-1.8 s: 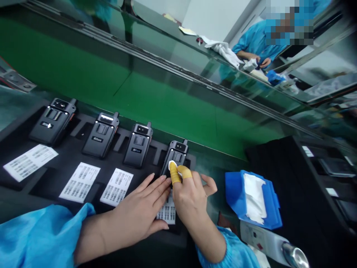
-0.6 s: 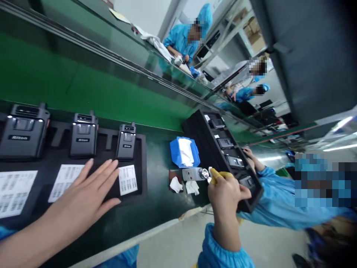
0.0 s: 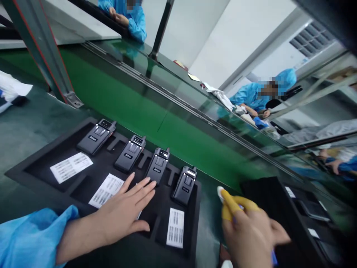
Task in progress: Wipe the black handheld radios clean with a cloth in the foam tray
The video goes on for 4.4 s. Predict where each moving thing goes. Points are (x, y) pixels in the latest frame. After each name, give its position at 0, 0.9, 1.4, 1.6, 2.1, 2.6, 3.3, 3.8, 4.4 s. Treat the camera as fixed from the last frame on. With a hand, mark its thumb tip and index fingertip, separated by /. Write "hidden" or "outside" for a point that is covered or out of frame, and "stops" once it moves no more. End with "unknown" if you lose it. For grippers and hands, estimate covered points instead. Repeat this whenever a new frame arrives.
small white wiping cloth: (220, 192) (176, 159) (157, 170) (167, 174) (147, 144) (145, 144) (136, 161) (116, 136) (117, 132)
left hand: (149, 224)/(157, 194) (150, 221)/(156, 193) (152, 223)/(157, 192) (151, 221)/(156, 192) (123, 210)/(128, 183) (120, 206)/(126, 181) (121, 204)/(127, 180) (93, 193)/(97, 168) (90, 186)/(92, 165)
right hand: (231, 209)/(226, 209) (182, 169)/(177, 172) (164, 181)/(158, 180) (175, 185)/(170, 190) (157, 151)/(151, 152) (153, 151)/(149, 155) (144, 169)/(139, 174) (127, 142)/(124, 147) (125, 134)/(123, 142)

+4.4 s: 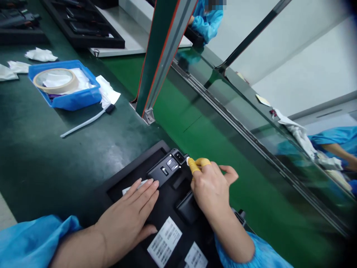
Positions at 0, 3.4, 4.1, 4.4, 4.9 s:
small white wiping cloth: (189, 161) outside outside outside outside
black handheld radio: (188, 207) (206, 196) (209, 192) stops
black handheld radio: (231, 228) (231, 228) (237, 238) (249, 239) (250, 238)
left hand: (154, 223)/(160, 196) (192, 201)/(202, 206) outside/(240, 234) outside/(242, 233) (228, 234)/(235, 238)
right hand: (201, 171)/(193, 176) outside outside outside outside

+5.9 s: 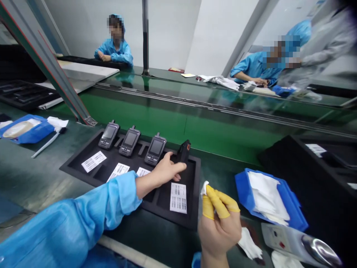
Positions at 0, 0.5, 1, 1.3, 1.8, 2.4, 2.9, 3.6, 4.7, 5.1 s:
small white wiping cloth: (205, 188) (206, 186) (271, 219) (270, 234) (268, 258) (268, 258) hidden hidden hidden hidden
crumpled white cloth: (249, 244) (249, 244) (249, 244) (248, 233) (293, 235) (240, 174) (174, 157) (179, 144) (155, 141) (151, 144)
left hand: (185, 166)/(180, 159) (170, 161)/(182, 164) (172, 163)/(177, 165) (168, 167)/(171, 162) (169, 179)/(170, 165) (170, 188)/(176, 176) (172, 194)/(178, 180) (170, 195)/(178, 179) (150, 187)/(151, 172) (151, 188)/(152, 172)
right hand: (205, 197)/(211, 190) (206, 195)/(212, 188) (280, 240)/(277, 228) outside/(272, 258) (297, 255)/(291, 244) (254, 194)/(250, 193) (185, 163)/(179, 165) (190, 152)/(184, 154) (167, 147)/(162, 148) (162, 152)/(159, 155)

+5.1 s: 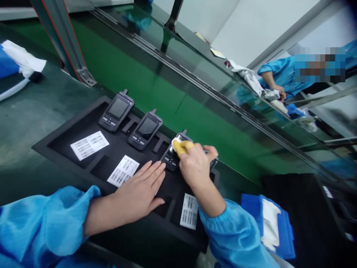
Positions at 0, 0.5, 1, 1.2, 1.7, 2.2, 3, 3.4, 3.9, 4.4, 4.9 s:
crumpled white cloth: (176, 142) (174, 146) (178, 160) (170, 166) (163, 161) (150, 124) (139, 142) (155, 127) (147, 123) (150, 135) (123, 105)
left hand: (164, 199)/(166, 175) (164, 198)/(166, 175) (162, 196)/(166, 174) (162, 197)/(166, 175) (159, 196)/(163, 177) (129, 172)/(130, 159) (129, 174)/(130, 163) (127, 170)/(129, 163) (128, 172)/(130, 163) (124, 170)/(125, 164) (106, 161)/(108, 155)
right hand: (185, 154)/(178, 155) (184, 156)/(175, 153) (187, 172)/(176, 165) (182, 175)/(171, 166) (172, 171)/(164, 169) (162, 135)/(153, 133) (147, 147)/(139, 144) (159, 138)/(152, 139) (153, 134)/(148, 136) (159, 146)/(151, 144) (134, 117)/(128, 118)

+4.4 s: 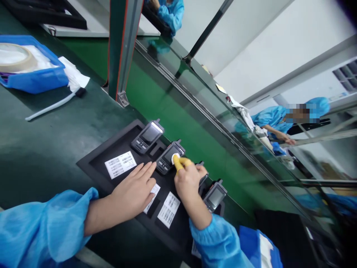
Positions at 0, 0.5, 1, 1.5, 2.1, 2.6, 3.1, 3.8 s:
crumpled white cloth: (175, 158) (159, 129) (152, 128) (143, 144) (157, 137) (157, 128) (156, 132) (218, 192)
left hand: (152, 190)/(152, 184) (138, 180)/(138, 173) (140, 180)/(138, 171) (141, 180)/(138, 171) (139, 180)/(137, 172) (138, 181)/(136, 173) (132, 170)/(127, 177) (128, 157)/(121, 166)
right hand: (183, 171)/(175, 167) (167, 141)/(160, 140) (155, 139)/(148, 140) (150, 146)/(145, 149) (163, 148)/(156, 148) (163, 139)/(156, 137) (161, 145)/(153, 141) (223, 213)/(218, 209)

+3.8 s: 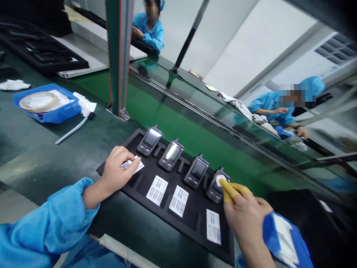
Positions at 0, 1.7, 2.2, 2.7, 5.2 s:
crumpled white cloth: (220, 180) (244, 226) stops
black handheld radio: (150, 141) (175, 108) (189, 97) (212, 101) (219, 122)
black handheld radio: (171, 156) (196, 117) (206, 105) (232, 111) (231, 128)
black handheld radio: (196, 172) (214, 127) (222, 113) (244, 119) (248, 137)
black handheld radio: (218, 187) (231, 137) (237, 121) (257, 126) (259, 145)
black foam tray: (170, 186) (184, 130) (197, 116) (215, 119) (243, 148)
left hand: (137, 157)/(133, 165) (190, 140)/(183, 138) (200, 125)/(198, 121) (273, 153)/(273, 146) (98, 179)/(88, 169)

